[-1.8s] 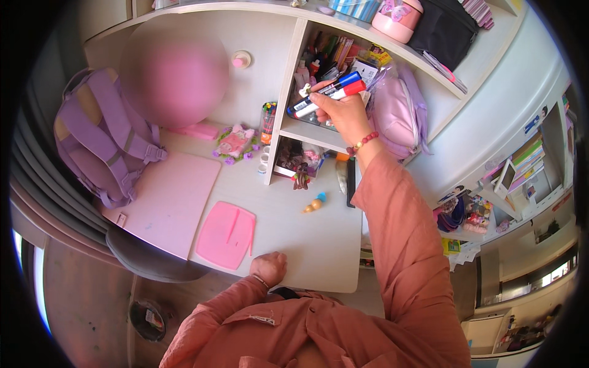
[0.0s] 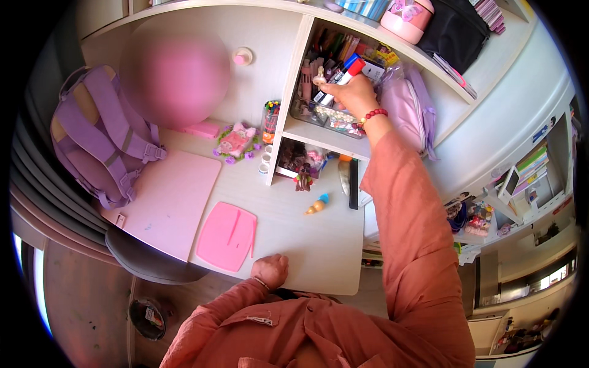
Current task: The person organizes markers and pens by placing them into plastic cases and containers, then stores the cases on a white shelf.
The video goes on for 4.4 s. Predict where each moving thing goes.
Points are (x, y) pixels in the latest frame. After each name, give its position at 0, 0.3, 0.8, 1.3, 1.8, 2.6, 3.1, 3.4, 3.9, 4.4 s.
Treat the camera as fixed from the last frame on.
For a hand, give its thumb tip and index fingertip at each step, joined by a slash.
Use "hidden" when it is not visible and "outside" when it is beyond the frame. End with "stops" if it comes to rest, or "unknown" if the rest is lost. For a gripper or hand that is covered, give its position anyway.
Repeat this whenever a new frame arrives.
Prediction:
pair of blue-capped and red-capped markers: (339, 81) (335, 80) (333, 83) (338, 85) (360, 81) (349, 89) (363, 86) (367, 88) (400, 93) (391, 81)
left hand: (286, 265)/(283, 265) (286, 265)/(283, 265) (285, 264)/(282, 265) (285, 265)/(282, 266) (282, 268)/(282, 265) (284, 265)/(281, 266) (283, 266)/(280, 266) (285, 257)/(284, 253) (305, 133)/(287, 98) (311, 111)/(295, 102)
right hand: (322, 85)/(336, 89) (337, 68)/(343, 54) (333, 67)/(336, 56) (336, 71)/(341, 61) (367, 65)/(375, 54) (354, 75)/(357, 66) (374, 71)/(381, 61) (377, 75)/(384, 65) (407, 88)/(417, 77) (400, 75)/(408, 68)

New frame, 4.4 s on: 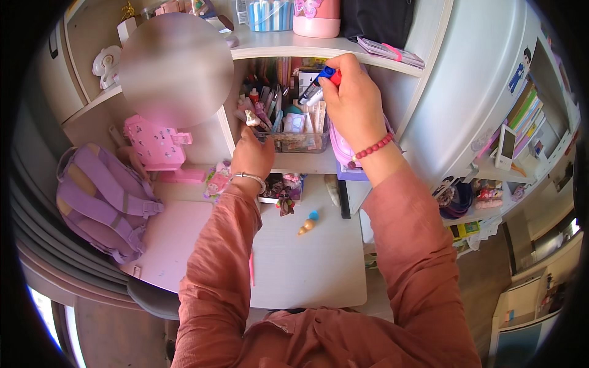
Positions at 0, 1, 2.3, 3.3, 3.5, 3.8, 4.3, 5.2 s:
pair of blue-capped and red-capped markers: (318, 87) (288, 108) (276, 102) (294, 100) (289, 106) (282, 103) (273, 107) (269, 115)
left hand: (267, 139)/(252, 135) (271, 103)/(265, 114) (252, 137)/(248, 137) (262, 114)/(261, 122) (267, 110)/(265, 119) (268, 103)/(262, 121) (263, 110)/(257, 119) (222, 158)/(213, 149)
right hand: (326, 78)/(332, 67) (292, 100)/(298, 87) (282, 87)/(289, 76) (305, 82)/(313, 69) (297, 88)/(306, 75) (289, 90)/(296, 78) (277, 91)/(283, 79) (279, 126)/(276, 91)

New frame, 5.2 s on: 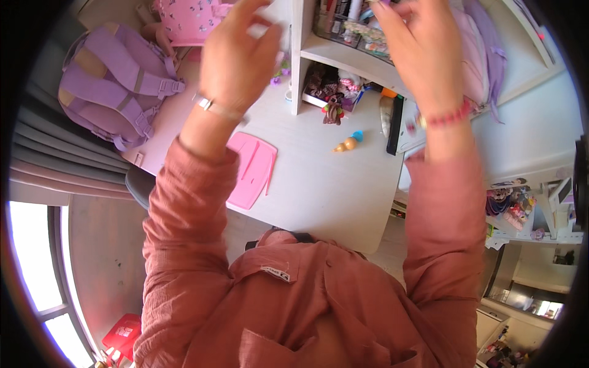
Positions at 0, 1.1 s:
left hand: (278, 27)/(268, 14) (258, 162)/(256, 159)
right hand: (383, 8)/outside (289, 171)/(291, 168)

